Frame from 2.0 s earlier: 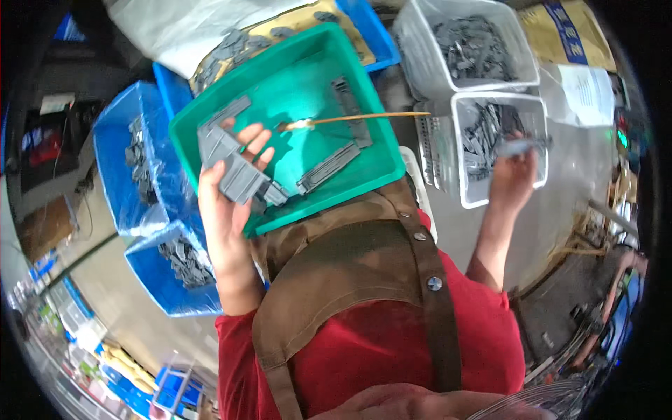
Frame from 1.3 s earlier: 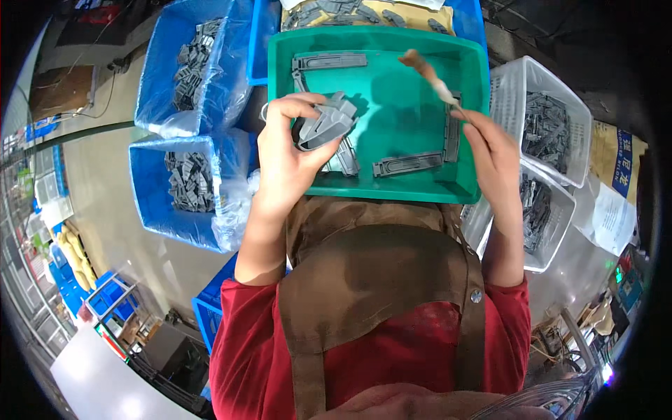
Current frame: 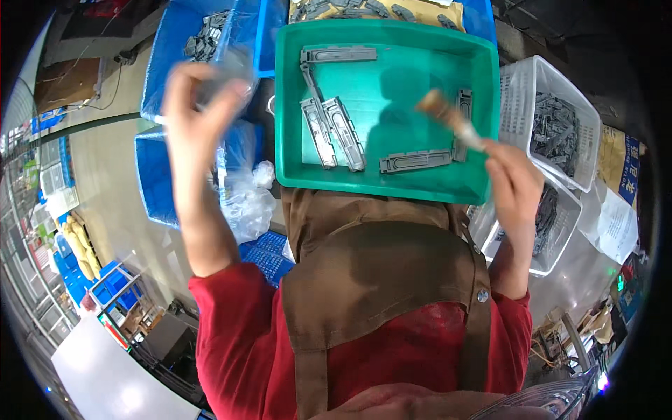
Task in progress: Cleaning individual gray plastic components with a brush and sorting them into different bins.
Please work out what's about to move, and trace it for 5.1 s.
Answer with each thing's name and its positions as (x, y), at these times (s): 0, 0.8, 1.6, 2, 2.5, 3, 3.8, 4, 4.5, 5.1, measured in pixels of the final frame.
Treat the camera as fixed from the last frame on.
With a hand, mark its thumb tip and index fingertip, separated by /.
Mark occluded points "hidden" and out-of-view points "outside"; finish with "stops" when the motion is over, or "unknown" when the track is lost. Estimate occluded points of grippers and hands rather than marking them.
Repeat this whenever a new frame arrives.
wooden-handled brush: (481, 144) (457, 116) stops
long gray plastic part: (343, 134) (363, 105) (403, 127) (411, 130) (430, 143) (560, 231) hidden hidden hidden hidden
long gray plastic part: hidden (382, 188) (432, 139) (434, 141) hidden hidden hidden hidden hidden hidden
long gray plastic part: (312, 84) (312, 84) (312, 84) (312, 84) (312, 84) (319, 95) (434, 135) (523, 187) hidden hidden
long gray plastic part: (318, 134) (318, 134) (318, 134) (318, 134) (318, 134) (318, 134) (318, 134) (301, 144) (406, 179) (463, 137)
long gray plastic part: (338, 55) (338, 55) (338, 55) (338, 55) (338, 55) (338, 55) (338, 55) (338, 55) (338, 55) (325, 73)
left hand: (243, 88)/(221, 79) (382, 145)/(385, 147) (406, 128)/(414, 121) (413, 130)/(422, 124) (436, 144)/(441, 144) (329, 110)/(351, 95) (372, 136)/(371, 114) (302, 135)/(308, 105) (375, 159)/(387, 168) (317, 91)/(315, 65)
right hand: (487, 162)/(480, 145) (405, 172)/(391, 138) (419, 147)/(414, 125) (424, 147)/(415, 135) (560, 155)/(547, 127) (572, 234)/(580, 240) (440, 140)/(436, 127) (513, 198)/(516, 188) (423, 190)/(428, 140) (456, 151)/(443, 139)

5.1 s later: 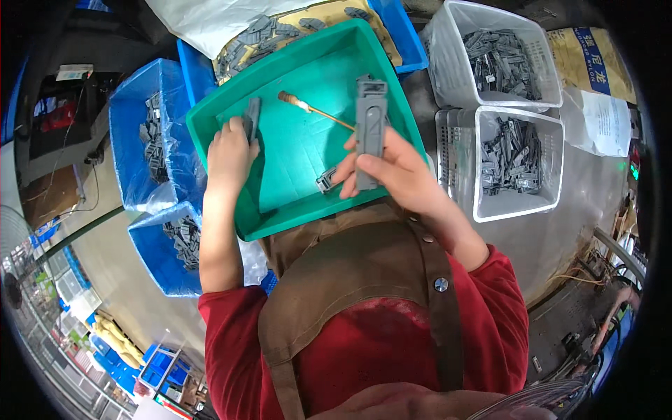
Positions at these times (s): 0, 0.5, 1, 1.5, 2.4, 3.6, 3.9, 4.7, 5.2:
green plastic tray: (307, 128) (307, 128) (307, 128) (307, 128) (307, 128) (307, 128) (307, 128) (368, 0) (358, 9)
wooden-handled brush: (338, 122) (338, 122) (338, 122) (338, 122) (338, 122) (322, 130) (267, 156) (187, 251) hidden
long gray plastic part: (251, 121) (345, 151) (343, 132) hidden hidden hidden hidden hidden hidden
long gray plastic part: (334, 178) (334, 178) (334, 178) (358, 171) (425, 135) hidden hidden hidden hidden
long gray plastic part: (375, 110) (375, 110) (375, 110) (375, 110) (368, 107) (543, 161) hidden hidden hidden
left hand: (250, 140)/(238, 118) (348, 172)/(359, 161) (317, 126)/(317, 110) (335, 185)/(331, 171) (371, 122)/(365, 92) (351, 161)/(361, 152) (313, 186)/(319, 184) (211, 238)/(207, 226) (224, 170)/(221, 166)
right hand: (373, 146)/(359, 139) (359, 143)/(344, 121) (344, 177)/(340, 172) (465, 102)/(443, 69) (410, 147)/(403, 133) (551, 168)/(545, 151) (418, 120)/(429, 78) outside outside

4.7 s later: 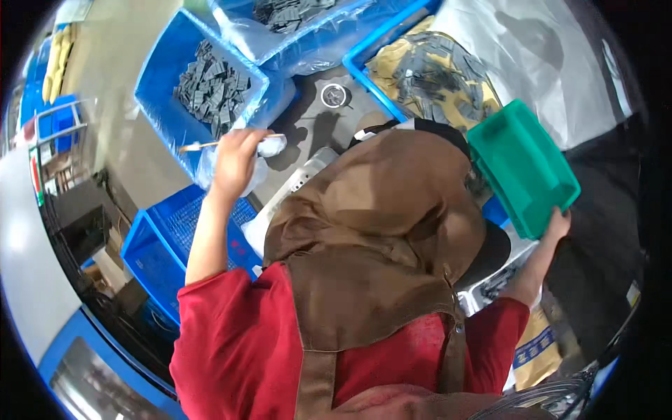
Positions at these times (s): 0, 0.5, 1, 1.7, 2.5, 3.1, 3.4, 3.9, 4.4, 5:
green plastic tray: (522, 168) (514, 170) (537, 138) (496, 133) (487, 132) (486, 155) (485, 133) (485, 133) (485, 133) (471, 162)
bunch of gray plastic parts: hidden hidden hidden hidden hidden (405, 120) (402, 117) (407, 116) (471, 113) (500, 126)
left hand: (253, 146)/(264, 134) (317, 96)/(319, 90) (316, 116)/(323, 113) (338, 108)/(356, 93) (376, 104)/(372, 103) (383, 97)/(377, 97) (403, 98)/(390, 104) (415, 104)/(400, 110) (474, 135)/(468, 130) (428, 128)/(441, 125)
right hand: (555, 206)/(563, 205) (545, 193)/(558, 189) (537, 176)/(542, 159) (503, 171)/(515, 153) (507, 157)/(525, 148) (495, 197)/(497, 199) (449, 183)/(446, 187) (419, 103)/(431, 114) (474, 124)/(474, 117) (500, 169)/(504, 172)

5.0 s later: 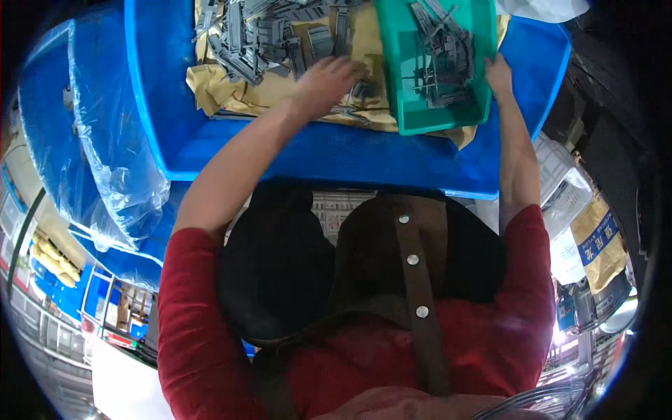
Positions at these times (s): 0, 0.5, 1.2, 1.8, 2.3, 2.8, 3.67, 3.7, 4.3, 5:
green plastic tray: (438, 61) (453, 58) stops
small bunch of gray plastic parts: (352, 86) (351, 65) hidden hidden hidden hidden hidden hidden hidden hidden
bunch of gray plastic parts: hidden (251, 41) (250, 40) (289, 55) (445, 53) hidden hidden hidden hidden hidden
bunch of gray plastic parts: hidden hidden hidden hidden (295, 5) (305, 46) (359, 73) (378, 73) (457, 55) hidden
bunch of gray plastic parts: hidden hidden hidden hidden hidden hidden (277, 93) (277, 93) (325, 104) (424, 65)
left hand: (342, 85)/(357, 68) (341, 91)/(336, 59) (239, 54)/(204, 48) (293, 58)/(295, 56) (258, 7)/outside (280, 56)/(263, 25) (366, 101)/(349, 41) (382, 106)/(367, 41) (310, 106)/(311, 77) (425, 100)/(409, 51)
right hand: (483, 55)/(490, 54) (438, 51)/(433, 38) (357, 55)/(353, 44) (287, 61)/(298, 45) (468, 50)/(474, 22) (324, 25)/(321, 4) (346, 68)/(347, 43) (363, 69)/(361, 40) (363, 74)/(366, 39) (459, 68)/(454, 30)

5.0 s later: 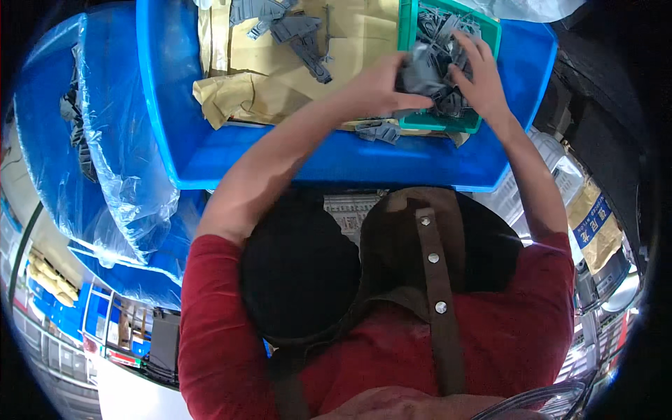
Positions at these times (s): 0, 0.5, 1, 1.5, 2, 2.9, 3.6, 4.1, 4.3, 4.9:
small bunch of gray plastic parts: (378, 131) (365, 127) (423, 98) hidden hidden hidden hidden hidden hidden hidden
small bunch of gray plastic parts: hidden hidden (297, 41) (307, 50) (279, 82) (366, 77) hidden hidden hidden hidden
small bunch of gray plastic parts: hidden hidden hidden hidden hidden (273, 24) (273, 24) (244, 52) (271, 48) hidden
small bunch of gray plastic parts: hidden hidden hidden hidden hidden hidden hidden (357, 100) (363, 103) (388, 96)
left hand: (425, 104)/(406, 57) (321, 114)/(329, 101) (380, 106)/(383, 85) (295, 62)/(319, 39) (280, 79)/(283, 73) (381, 85)/(381, 66) (221, 79)/(219, 66) (253, 47)/(265, 29) (269, 60)/(270, 34) (230, 49)/(234, 33)
right hand: (453, 71)/(449, 37) (379, 132)/(359, 102) (434, 115)/(423, 84) (360, 40)/(351, 19) (295, 7)/outside (492, 98)/(497, 86) (530, 115)/(531, 108) (426, 65)/(416, 53) (371, 99)/(358, 75) (392, 114)/(385, 82)

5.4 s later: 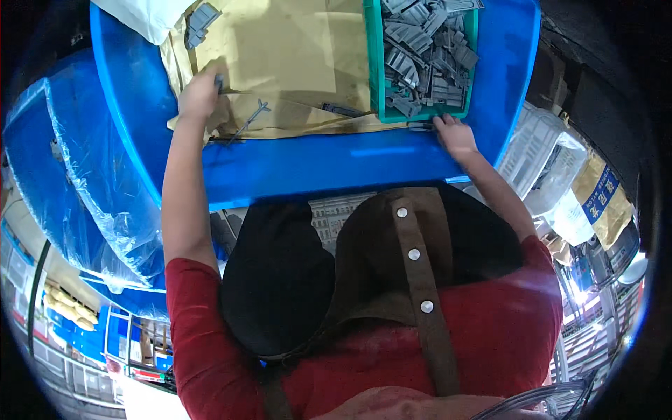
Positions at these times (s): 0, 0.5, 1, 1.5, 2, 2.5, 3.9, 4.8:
green plastic tray: (423, 52) (423, 52) (423, 52) (425, 49) (422, 50) (422, 55) (362, 58) (383, 310)
left hand: (214, 86)/(215, 70) (334, 106)/(334, 97) (352, 110)/(350, 96) (218, 22)/(211, 2) (244, 0)/outside outside (345, 58)/(345, 19) (294, 329)/(279, 321)
right hand: (443, 135)/(440, 122) (462, 110)/(464, 93) (463, 106)/(462, 89) (472, 102)/(474, 95) (444, 114)/(440, 115) (434, 111)/(434, 111) (450, 90)/(447, 68) (500, 216)/(497, 202)

